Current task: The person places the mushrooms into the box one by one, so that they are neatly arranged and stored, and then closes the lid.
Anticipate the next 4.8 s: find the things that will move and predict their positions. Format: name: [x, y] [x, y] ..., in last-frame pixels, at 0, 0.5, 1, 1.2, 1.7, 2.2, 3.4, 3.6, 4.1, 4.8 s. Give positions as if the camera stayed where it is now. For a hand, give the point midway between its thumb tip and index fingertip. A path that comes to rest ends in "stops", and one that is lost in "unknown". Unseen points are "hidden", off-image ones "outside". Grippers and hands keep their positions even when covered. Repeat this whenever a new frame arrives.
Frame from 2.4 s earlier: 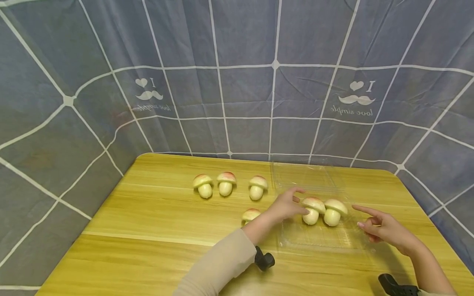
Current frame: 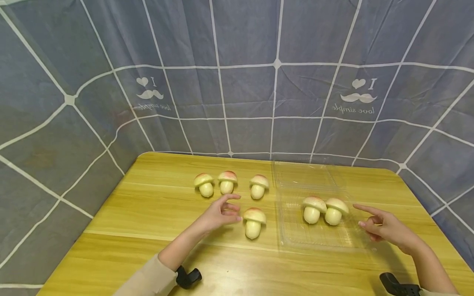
cream toy mushroom with reddish cap: [253, 223] [253, 223] [253, 223] [253, 223] [256, 223] [256, 222] [267, 210] [271, 208] [282, 206] [295, 203]
left hand: [239, 208] [242, 218] [247, 217] [249, 219] [253, 221] [253, 221] [265, 208] [269, 206] [281, 203] [294, 203]

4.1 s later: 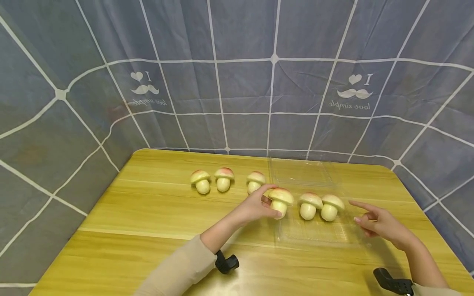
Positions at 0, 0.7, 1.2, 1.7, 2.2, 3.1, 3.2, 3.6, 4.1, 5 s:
cream toy mushroom with reddish cap: [279, 201] [291, 199] [294, 199] [296, 201] [296, 201] [297, 202] [297, 204] [298, 204] [296, 204] [291, 204]
left hand: [277, 200] [290, 199] [293, 198] [294, 199] [295, 201] [295, 203] [295, 204] [295, 204] [293, 202] [276, 189]

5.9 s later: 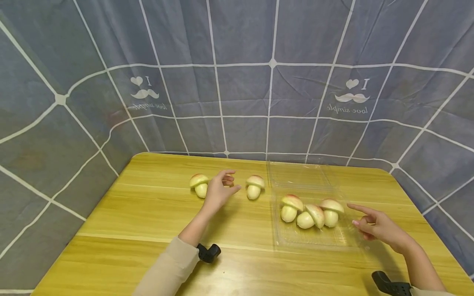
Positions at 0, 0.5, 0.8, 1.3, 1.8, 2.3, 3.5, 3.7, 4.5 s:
left hand: [236, 180] [217, 178] [207, 178] [193, 181] [190, 184] [192, 184] stops

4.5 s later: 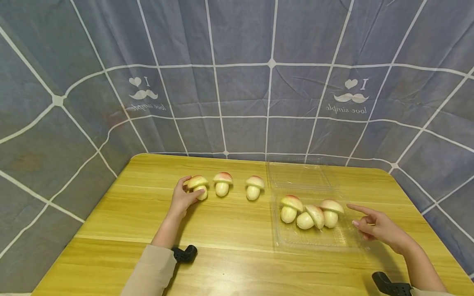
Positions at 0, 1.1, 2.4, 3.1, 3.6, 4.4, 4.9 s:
cream toy mushroom with reddish cap: [199, 187] [207, 189] [246, 207] [267, 212] [291, 219] [315, 229] [319, 226]
left hand: [194, 184] [202, 186] [244, 203] [265, 208] [288, 215] [316, 226] [318, 224]

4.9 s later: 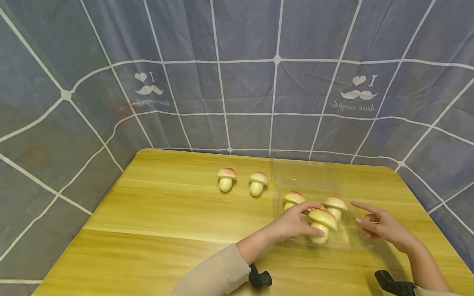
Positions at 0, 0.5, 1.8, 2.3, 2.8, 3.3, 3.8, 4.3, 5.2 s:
cream toy mushroom with reddish cap: [321, 224] [325, 225] [331, 225] [334, 227] [337, 228] [340, 228] stops
left hand: [321, 221] [324, 220] [331, 222] [334, 224] [339, 226] [341, 226] [345, 226] [346, 227] [340, 226]

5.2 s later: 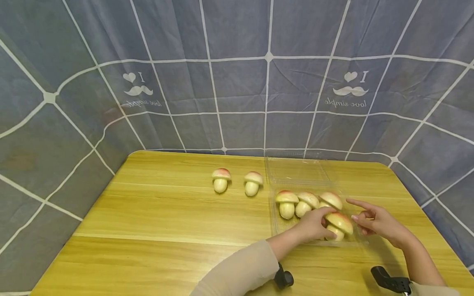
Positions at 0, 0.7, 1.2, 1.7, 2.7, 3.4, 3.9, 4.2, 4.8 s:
left hand: [335, 224] [321, 213] [298, 204] [262, 193] [211, 178] [208, 179] [213, 179] stops

